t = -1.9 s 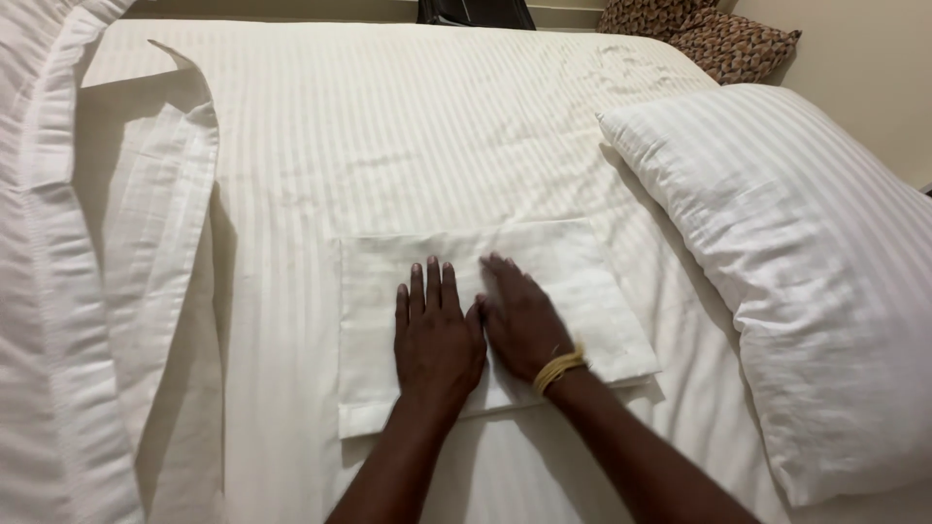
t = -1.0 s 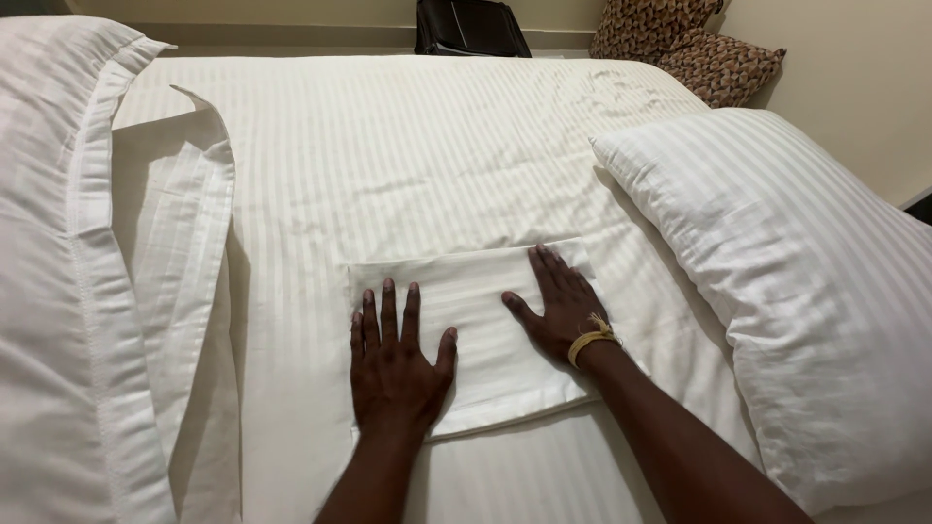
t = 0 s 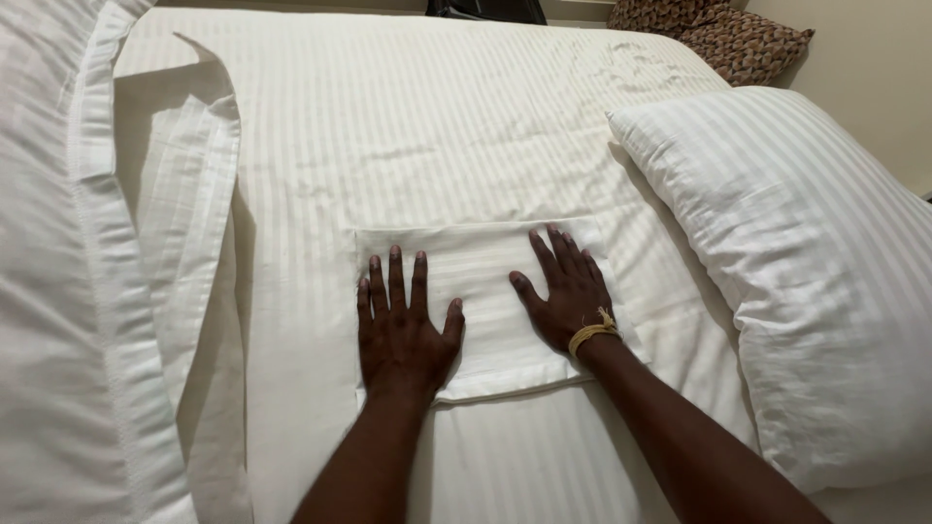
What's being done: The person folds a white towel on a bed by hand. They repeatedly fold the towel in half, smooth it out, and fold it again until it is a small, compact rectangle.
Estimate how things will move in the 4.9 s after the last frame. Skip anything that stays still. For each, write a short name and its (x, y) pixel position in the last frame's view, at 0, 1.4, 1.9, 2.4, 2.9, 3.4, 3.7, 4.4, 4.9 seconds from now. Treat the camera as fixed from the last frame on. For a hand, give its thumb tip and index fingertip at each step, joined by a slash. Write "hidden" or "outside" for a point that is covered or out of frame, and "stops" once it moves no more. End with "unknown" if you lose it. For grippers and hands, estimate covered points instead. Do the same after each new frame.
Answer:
left hand: (457, 303)/(415, 251) (468, 273)/(439, 223) (449, 275)/(413, 229) (440, 272)/(412, 225) (447, 275)/(411, 230) (456, 275)/(424, 236) (463, 284)/(424, 237) (464, 288)/(421, 240) (469, 300)/(424, 250)
right hand: (513, 280)/(534, 232) (512, 280)/(533, 233) (511, 280)/(531, 235) (438, 275)/(442, 236) (453, 301)/(456, 257) (464, 272)/(459, 234) (476, 294)/(479, 251) (486, 300)/(500, 253) (494, 296)/(513, 244)

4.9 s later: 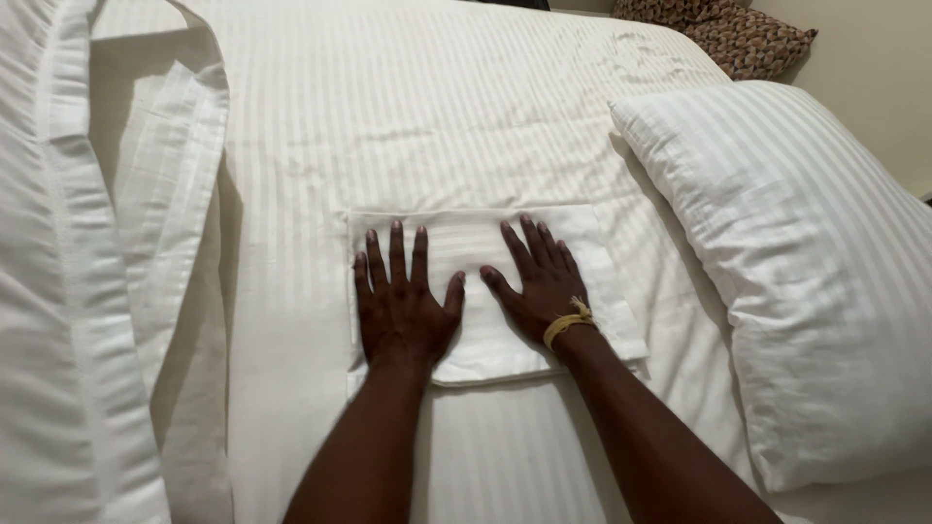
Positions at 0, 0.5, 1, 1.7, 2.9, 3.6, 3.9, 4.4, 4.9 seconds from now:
left hand: (459, 277)/(416, 225) (458, 268)/(415, 217) (454, 272)/(411, 221) (500, 273)/(478, 225) (443, 338)/(397, 277) stops
right hand: (485, 275)/(507, 223) (497, 282)/(515, 230) (515, 295)/(534, 245) (517, 294)/(534, 244) (518, 301)/(538, 252) (498, 344)/(494, 285) (526, 313)/(531, 260) (531, 282)/(546, 234) (456, 280)/(473, 228)

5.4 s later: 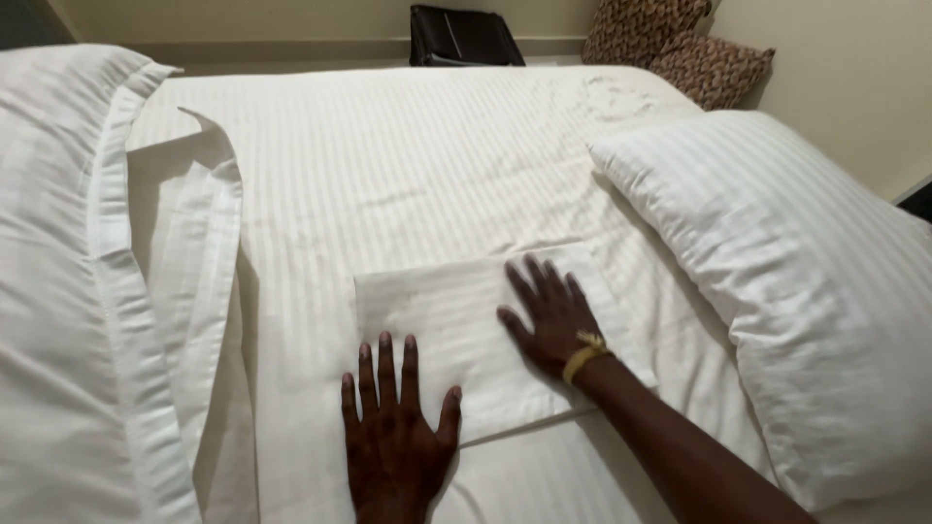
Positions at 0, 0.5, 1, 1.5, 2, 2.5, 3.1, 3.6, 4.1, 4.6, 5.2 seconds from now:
white striped folded towel: (497, 345) (497, 345) (497, 345) (497, 345) (497, 345) (497, 349) (495, 348) (542, 416) (532, 408) (536, 407) (541, 394)
left hand: (455, 387)/(404, 333) (459, 393)/(409, 339) (565, 353)/(515, 304) (467, 319)/(416, 271) (422, 401)/(365, 343) (398, 469)/(374, 425) (398, 476)/(384, 413) outside/(434, 482) (554, 483)/(531, 352) (548, 489)/(526, 330) (516, 299)/(508, 302)
right hand: (511, 302)/(528, 255) (557, 305)/(573, 259) (560, 302)/(575, 259) (559, 303)/(573, 259) (585, 328)/(611, 278) (635, 373)/(623, 345) (653, 418)/(627, 374) (690, 432)/(736, 449) (684, 460)/(671, 376) (686, 438)/(686, 335) (518, 515)/(548, 412)

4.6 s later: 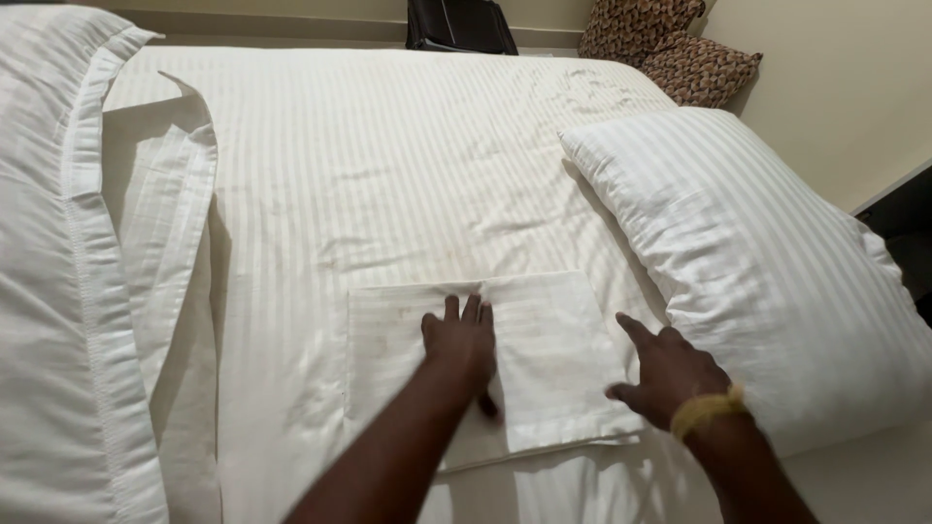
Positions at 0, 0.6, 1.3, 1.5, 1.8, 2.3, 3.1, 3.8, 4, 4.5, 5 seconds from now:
white striped folded towel: (481, 367) (485, 357) (478, 357) (474, 352) (462, 347) (508, 313) (486, 334) (485, 341) (485, 340) (482, 336) (475, 386)
left hand: (486, 438)/(480, 302) (475, 275)/(469, 278) (486, 266)/(460, 265) (465, 242)/(438, 252) (428, 222)/(399, 241) (387, 249)/(361, 266) (378, 297)/(361, 304) (372, 321)/(369, 284) (373, 316)/(370, 294) (371, 305)/(362, 295) (357, 319)/(355, 322)
right hand: (614, 402)/(621, 311) (450, 452)/(489, 370) (498, 410)/(498, 391) (518, 389)/(521, 374) (561, 360)/(567, 341) (636, 283)/(646, 260) (586, 318)/(596, 268) (584, 312)/(599, 277) (589, 310)/(601, 279) (589, 292)/(595, 282) (549, 300)/(573, 282)

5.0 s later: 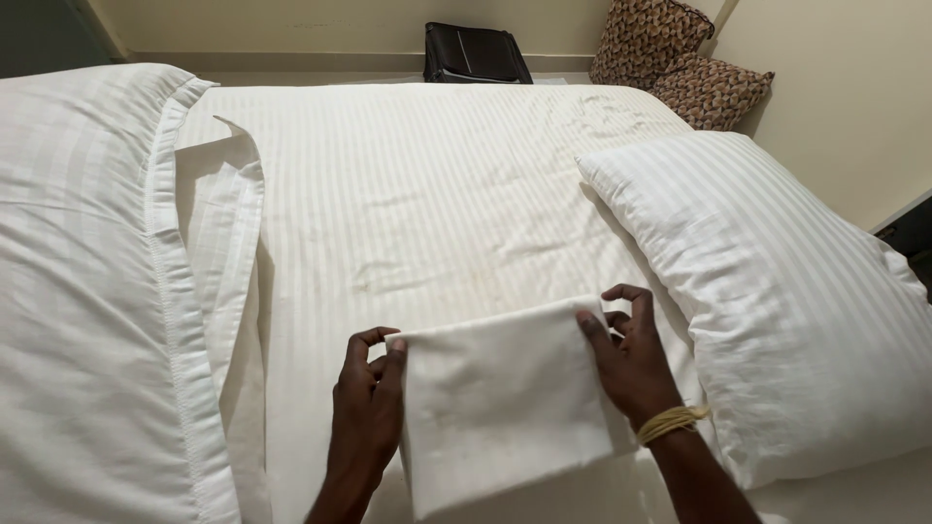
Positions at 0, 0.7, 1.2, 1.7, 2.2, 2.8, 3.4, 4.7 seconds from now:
white striped folded towel: (510, 402) (476, 379) (469, 345) stops
left hand: (400, 338)/(396, 340) (434, 468)/(416, 367) (432, 431)/(414, 349) (415, 400)/(423, 406) (395, 417)/(411, 402) (400, 403)/(414, 394) (505, 486)/(466, 391) (499, 367)/(428, 322)
right hand: (581, 318)/(603, 299) (545, 378)/(555, 319) (544, 394)/(541, 336) (535, 370)/(535, 371) (533, 388)/(528, 367) (544, 378)/(540, 372) (490, 440)/(478, 380) (483, 488)/(509, 371)

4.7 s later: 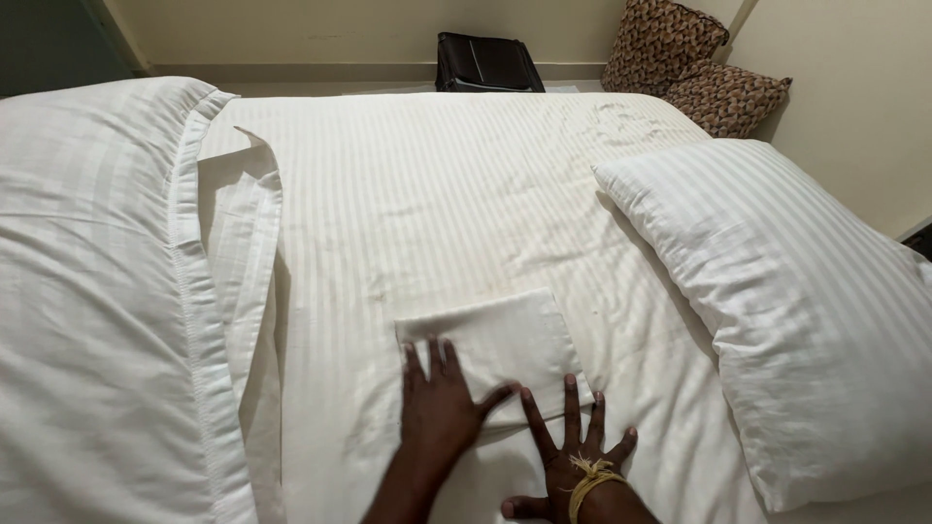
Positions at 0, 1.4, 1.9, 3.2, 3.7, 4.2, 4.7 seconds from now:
left hand: (515, 388)/(441, 339) (516, 376)/(459, 320) (486, 381)/(431, 324) (479, 381)/(426, 323) stops
right hand: (500, 516)/(525, 391) (502, 512)/(526, 391) (498, 451)/(542, 362) (489, 339)/(512, 293) (517, 352)/(541, 304) (514, 334)/(544, 285) (514, 347)/(540, 307)

